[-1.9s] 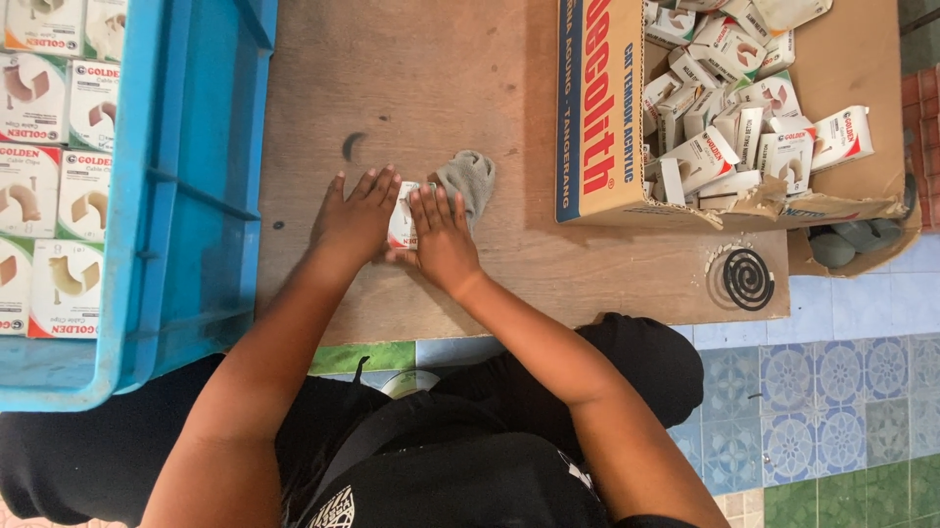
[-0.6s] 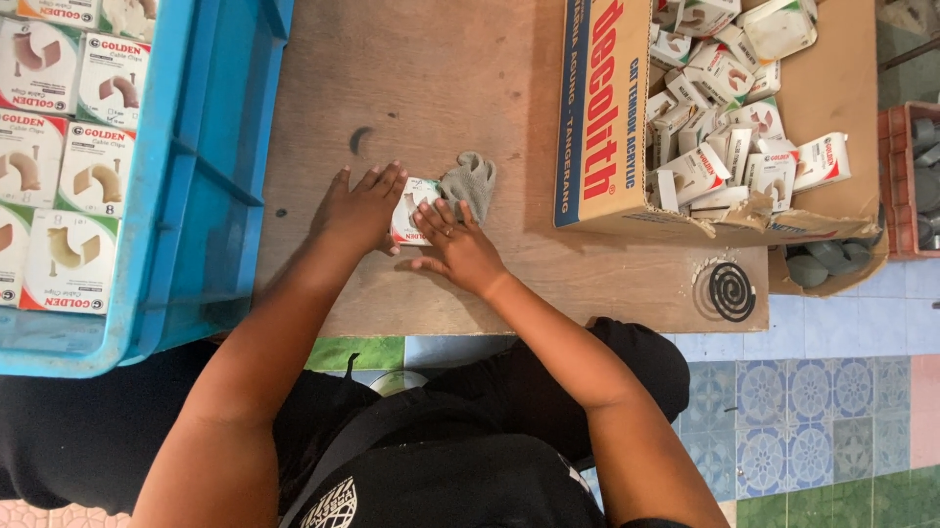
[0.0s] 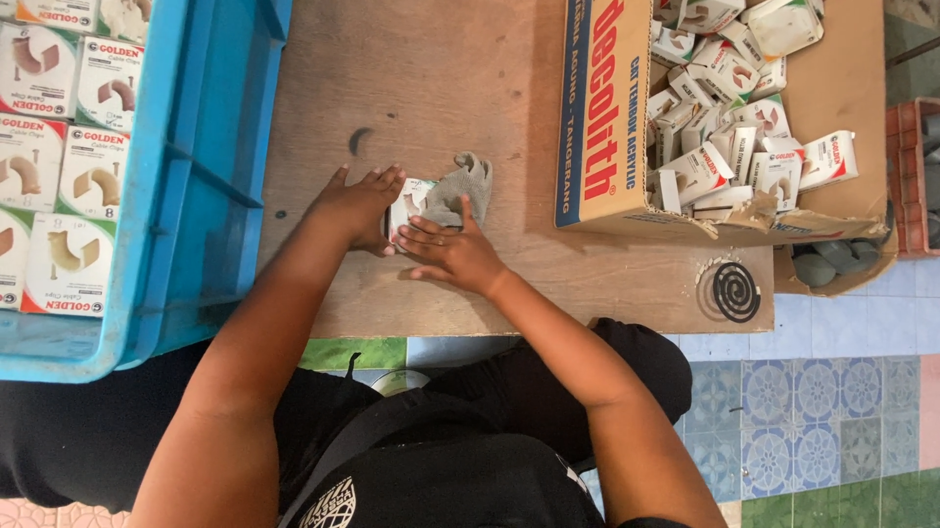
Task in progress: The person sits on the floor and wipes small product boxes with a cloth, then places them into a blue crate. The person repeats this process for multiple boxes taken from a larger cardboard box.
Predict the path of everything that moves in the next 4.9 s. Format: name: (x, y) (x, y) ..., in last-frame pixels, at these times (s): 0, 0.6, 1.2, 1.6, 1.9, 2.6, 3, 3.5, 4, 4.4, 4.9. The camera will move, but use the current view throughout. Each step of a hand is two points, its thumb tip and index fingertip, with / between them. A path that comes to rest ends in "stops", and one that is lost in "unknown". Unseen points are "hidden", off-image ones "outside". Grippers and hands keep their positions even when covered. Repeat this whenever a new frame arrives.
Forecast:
gray wiping cloth: (460, 189) (462, 189) (470, 181) (471, 180) (469, 182) (472, 186) (471, 192) (470, 192) (476, 186) (481, 178) (483, 178)
left hand: (392, 253)/(403, 177) (391, 247)/(388, 161) (395, 250)/(397, 166) (399, 248)/(398, 168) (393, 248)/(397, 170) (396, 248)/(399, 170) (396, 248)/(401, 171) (395, 249)/(399, 157) (392, 246)/(401, 160) (395, 249)/(407, 169) (398, 248)/(409, 173)
right hand: (410, 274)/(398, 242) (392, 252)/(388, 219) (400, 216)/(407, 179) (397, 236)/(407, 192) (391, 249)/(410, 200) (398, 267)/(409, 213) (415, 268)/(414, 233) (389, 265)/(392, 218) (390, 245)/(394, 202) (402, 244)/(414, 193) (409, 247)/(418, 195)

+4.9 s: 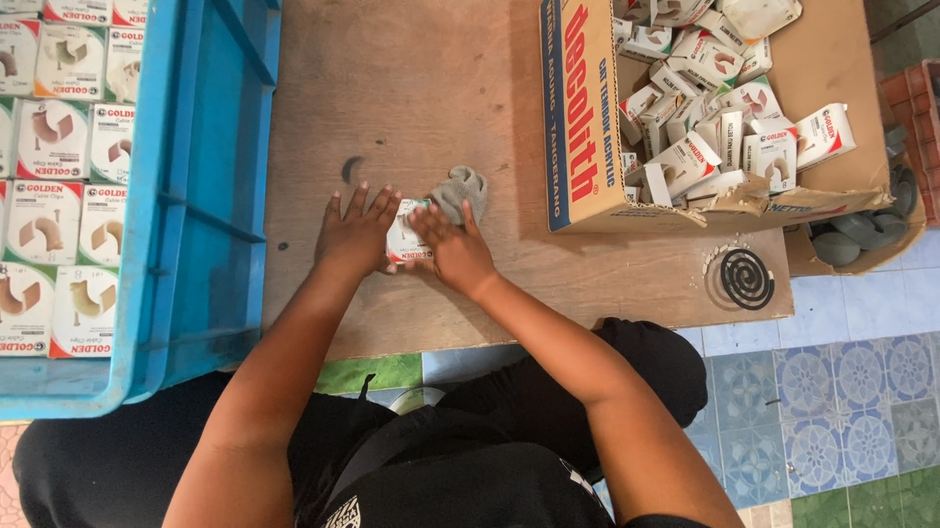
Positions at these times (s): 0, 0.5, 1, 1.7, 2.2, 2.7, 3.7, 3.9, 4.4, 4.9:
small white Golden cable clips box: (408, 232) (410, 233) (406, 204) (414, 195) (409, 230) stops
gray wiping cloth: (461, 194) (471, 191) (471, 191) (471, 191) (471, 191) (459, 193) (449, 211) (449, 201) stops
left hand: (393, 269)/(397, 196) (393, 267)/(399, 200) (382, 237)/(392, 175) (405, 211)/(404, 197) (410, 272)/(408, 221) (408, 270)/(408, 224) (404, 261)/(384, 201) (405, 263)/(384, 203) (403, 264)/(384, 203) (394, 263)/(384, 202)
right hand: (404, 267)/(409, 216) (410, 270)/(408, 200) (413, 237)/(403, 179) (430, 200)/(419, 175) (422, 263)/(414, 240) (420, 241)/(417, 217) (431, 273)/(411, 249) (416, 240)/(405, 213) (415, 241)/(407, 208) (393, 264)/(408, 205)

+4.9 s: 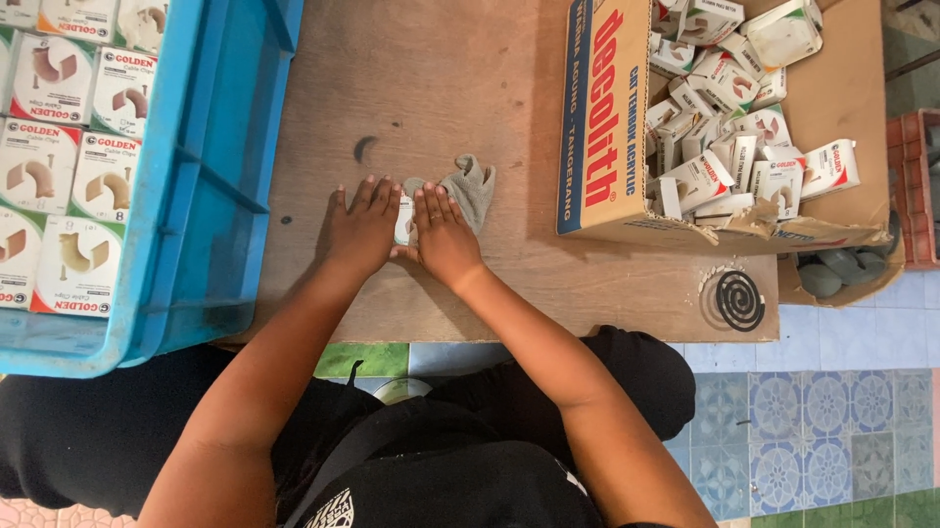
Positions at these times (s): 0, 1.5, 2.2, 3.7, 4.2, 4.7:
left hand: (400, 249)/(396, 187) (404, 266)/(407, 176) (400, 254)/(403, 163) stops
right hand: (398, 250)/(420, 192) (402, 274)/(390, 235) (388, 250)/(393, 210) (403, 250)/(405, 220) (396, 227)/(396, 210) (414, 216)/(412, 199)

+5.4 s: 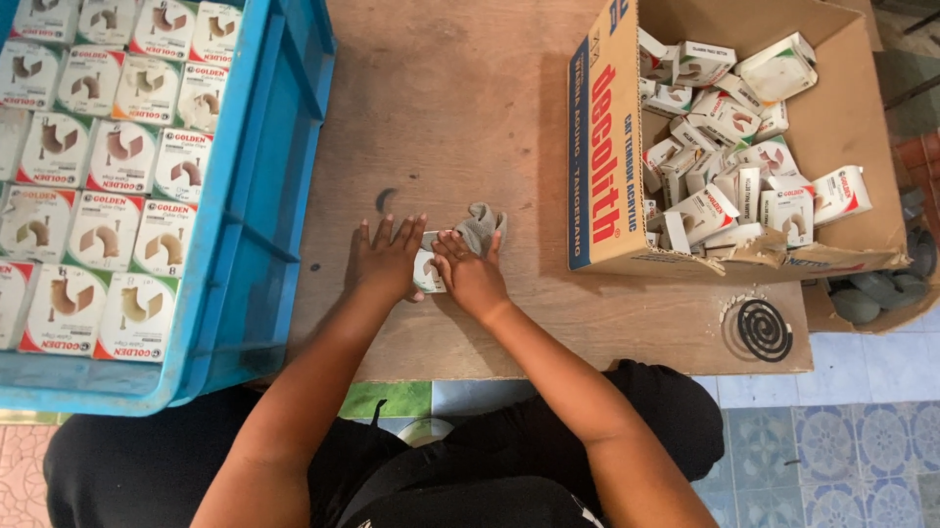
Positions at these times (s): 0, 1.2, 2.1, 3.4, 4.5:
gray wiping cloth: (479, 230) (479, 249) (482, 236) stops
right hand: (437, 259)/(433, 243) (434, 298)/(426, 290) (418, 261)/(416, 242) (425, 288)/(420, 267) (418, 271)/(415, 253)

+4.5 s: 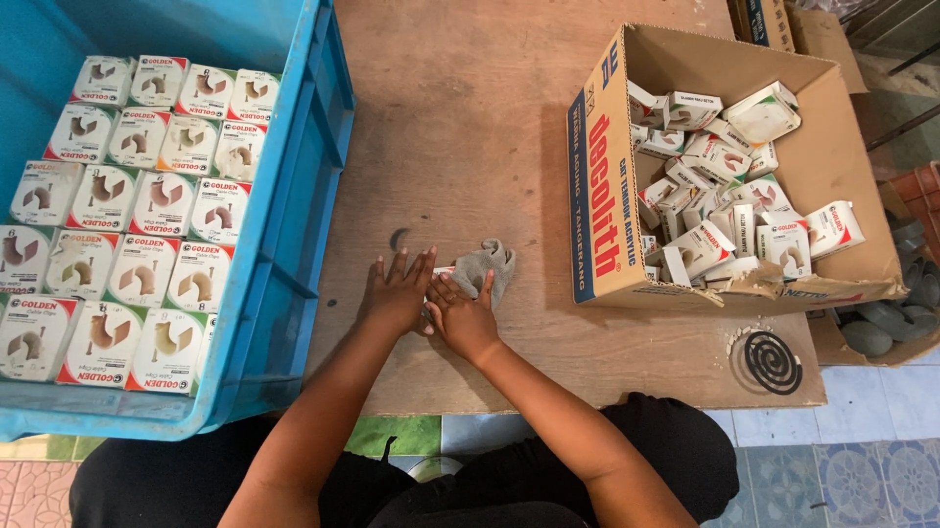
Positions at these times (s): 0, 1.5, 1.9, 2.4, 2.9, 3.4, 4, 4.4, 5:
small white Golden cable clips box: (439, 293) (443, 292) (444, 295) (446, 299) (447, 275) (445, 277) (431, 292) (432, 296) (424, 293)
left hand: (430, 332)/(432, 251) (434, 330)/(433, 259) (435, 331)/(432, 259) (434, 331)/(435, 268) (431, 274)/(440, 247) (430, 268)/(432, 266) (434, 321)/(429, 273) (420, 335)/(425, 261) (413, 333)/(416, 246)
right hand: (429, 304)/(426, 287) (432, 318)/(430, 301) (441, 301)/(450, 291) (444, 341)/(442, 271) (448, 306)/(449, 248) (443, 299)/(446, 267) (440, 300)/(433, 282) (443, 326)/(436, 301) (415, 321)/(407, 308)

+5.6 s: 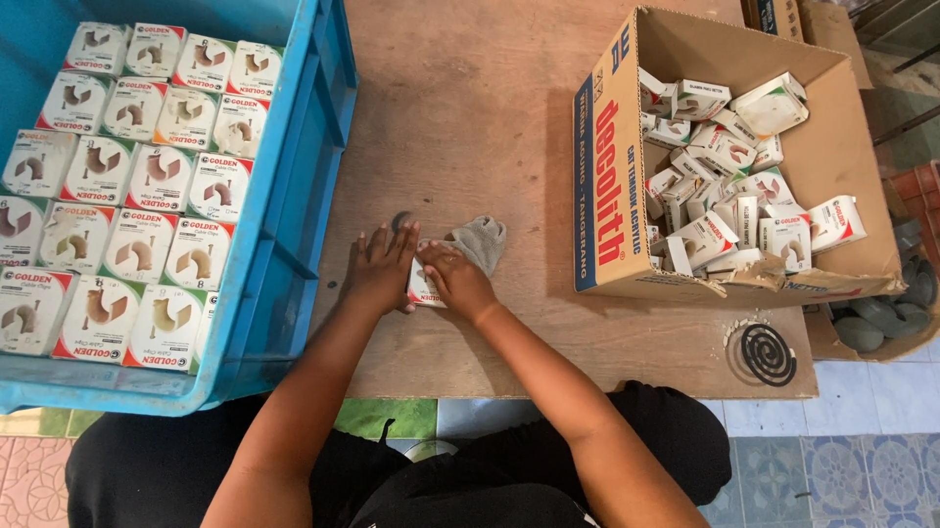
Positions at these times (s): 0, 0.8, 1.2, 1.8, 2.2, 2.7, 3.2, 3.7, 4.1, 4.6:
small white Golden cable clips box: (427, 277) (428, 274) (430, 273) (429, 274) (432, 276) (432, 276) (433, 275) (432, 278) (439, 264) (427, 248)
left hand: (413, 311)/(414, 222) (409, 310)/(423, 238) (412, 310)/(422, 240) (411, 309)/(423, 240) (411, 308)/(423, 238) (422, 317)/(426, 245) (418, 312)/(431, 250) (416, 311)/(430, 254) (417, 302)/(433, 234) (406, 300)/(415, 215)
right hand: (422, 269)/(416, 255) (424, 278)/(427, 268) (421, 286)/(423, 275) (427, 292)/(426, 282) (435, 275)/(436, 264) (435, 316)/(445, 241) (438, 322)/(439, 250) (439, 314)/(439, 254) (452, 304)/(449, 237) (444, 297)/(441, 211)

